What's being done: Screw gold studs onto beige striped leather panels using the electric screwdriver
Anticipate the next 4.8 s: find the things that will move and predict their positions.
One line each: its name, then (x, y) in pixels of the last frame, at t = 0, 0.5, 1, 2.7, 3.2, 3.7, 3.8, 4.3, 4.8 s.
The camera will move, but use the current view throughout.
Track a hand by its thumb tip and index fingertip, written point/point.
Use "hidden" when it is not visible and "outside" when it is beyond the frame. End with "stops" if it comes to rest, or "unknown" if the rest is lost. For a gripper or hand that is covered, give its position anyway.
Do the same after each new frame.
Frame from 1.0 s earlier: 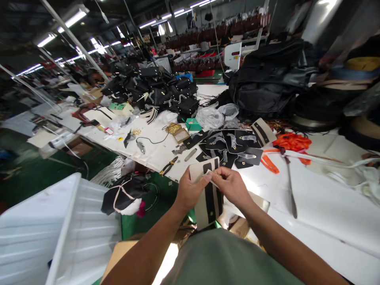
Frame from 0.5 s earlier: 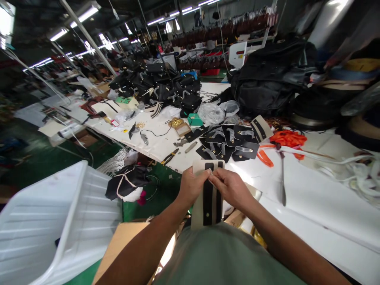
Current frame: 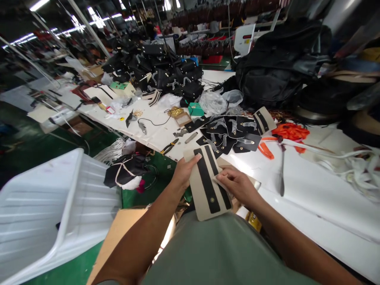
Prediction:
beige panel with black stripes: (207, 181) (202, 170) (189, 154) hidden hidden hidden hidden hidden hidden
beige panel with black stripes: (195, 124) (195, 124) (195, 124) (195, 124) (195, 124) (195, 124) (195, 124) (199, 120) (191, 144)
strip of sticker backing paper: (217, 178) (208, 167) (195, 175) (197, 170) (196, 150) (203, 132) (202, 132) (204, 129) (194, 121)
left hand: (200, 156)/(198, 154) (200, 177)/(204, 177) (191, 168)/(194, 167) (158, 211)/(157, 217) (199, 152)/(201, 156) (191, 130)/(192, 128) (191, 123)/(191, 120) (192, 113)/(194, 113) (190, 126)/(192, 131)
right hand: (217, 176)/(218, 182) (209, 164)/(213, 172) (194, 173)/(203, 182) (198, 168)/(205, 177) (196, 148)/(200, 150) (203, 127)/(204, 137) (202, 128)/(204, 138) (203, 125)/(205, 132) (195, 117)/(197, 126)

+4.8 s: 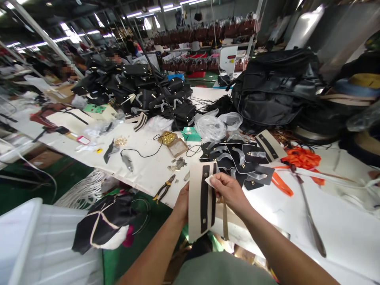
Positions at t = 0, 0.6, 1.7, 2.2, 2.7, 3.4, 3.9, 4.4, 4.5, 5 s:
beige panel with black stripes: (202, 199) (248, 266) (237, 274) (230, 260) (233, 268) (244, 269) (224, 234) (216, 235) (212, 236) (157, 252)
strip of sticker backing paper: (210, 181) (262, 254) hidden hidden hidden outside outside outside outside outside
left hand: (203, 186)/(205, 189) outside/(260, 249) outside outside (223, 268)/(220, 263) outside outside/(248, 276) outside/(245, 284) outside/(240, 281) (180, 276)/(174, 276)
right hand: (212, 178)/(214, 187) (267, 255)/(265, 256) unknown

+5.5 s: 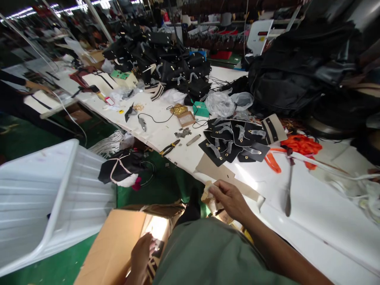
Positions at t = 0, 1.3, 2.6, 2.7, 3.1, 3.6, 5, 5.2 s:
beige panel with black stripes: hidden (213, 130) (217, 149) (221, 152) (207, 157) (226, 205) (225, 188) (223, 186)
strip of sticker backing paper: (208, 189) (244, 162) (217, 176) (216, 180) (226, 199) (233, 181) (232, 177) (229, 175)
left hand: (153, 222)/(153, 231) (216, 135)/(219, 132) (217, 174)/(214, 167) (218, 177)/(216, 172) (207, 174)/(204, 167) (213, 190)/(210, 185) (226, 168)/(224, 170) (223, 167)/(221, 168)
right hand: (211, 187)/(212, 197) (244, 158)/(240, 171) (216, 175)/(218, 187) (219, 179)/(221, 192) (229, 204)/(222, 212) (234, 182)/(233, 191) (228, 180)/(229, 190) (225, 179)/(230, 190)

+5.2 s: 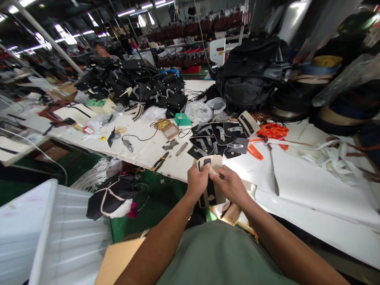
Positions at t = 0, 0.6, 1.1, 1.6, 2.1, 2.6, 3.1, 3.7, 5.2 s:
beige panel with black stripes: (211, 181) (145, 197) hidden hidden hidden hidden hidden hidden hidden
beige panel with black stripes: (198, 153) (198, 153) (198, 153) (198, 153) (200, 153) (199, 156) (200, 160) (208, 198) (211, 200)
strip of sticker backing paper: (214, 170) (204, 183) (206, 181) (226, 170) (226, 167) (227, 168) (224, 168) (212, 174) (221, 205)
left hand: (208, 164)/(207, 167) (142, 183)/(141, 183) (156, 240)/(155, 241) (214, 180)/(214, 174) (205, 162)/(211, 156) (202, 164)/(208, 155) (201, 159)/(204, 157) (213, 177)/(210, 175) (198, 183)/(200, 183)
right hand: (211, 175)/(218, 183) (203, 186)/(206, 192) (207, 177)/(206, 183) (226, 168)/(224, 170) (226, 164)/(227, 170) (227, 165)/(227, 174) (226, 165)/(225, 174) (211, 173)/(214, 180) (223, 204)/(228, 213)

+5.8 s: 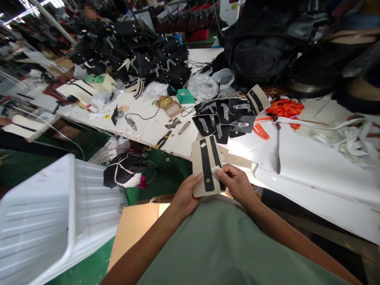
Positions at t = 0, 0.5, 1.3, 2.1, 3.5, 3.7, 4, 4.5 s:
beige panel with black stripes: (207, 166) (198, 152) (196, 158) hidden hidden hidden hidden hidden
beige panel with black stripes: (205, 125) (205, 125) (205, 125) (205, 125) (205, 119) (195, 121) (188, 161) (189, 183)
strip of sticker backing paper: (217, 171) (214, 180) hidden (196, 166) (212, 137) (199, 138) (196, 149) (188, 174)
left hand: (204, 173)/(206, 171) (207, 171)/(210, 170) (204, 186)/(202, 178) unknown
right hand: (217, 172)/(220, 179) (217, 179)/(222, 187) unknown

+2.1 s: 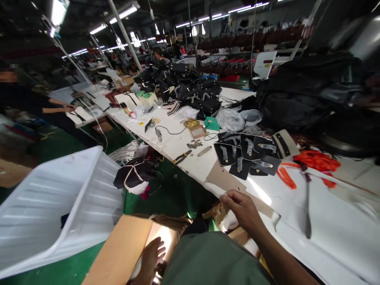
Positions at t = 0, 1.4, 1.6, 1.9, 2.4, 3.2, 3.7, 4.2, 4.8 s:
beige panel with black stripes: (225, 154) (227, 142) (218, 141) (202, 184) (200, 223) (202, 209) (197, 211) (196, 189) (207, 195)
strip of sticker backing paper: (222, 196) (240, 170) (227, 168) (224, 178) (216, 202) (207, 185) hidden hidden (218, 196)
right hand: (222, 196)/(223, 204) (238, 165)/(237, 179) (231, 166)/(227, 174) unknown

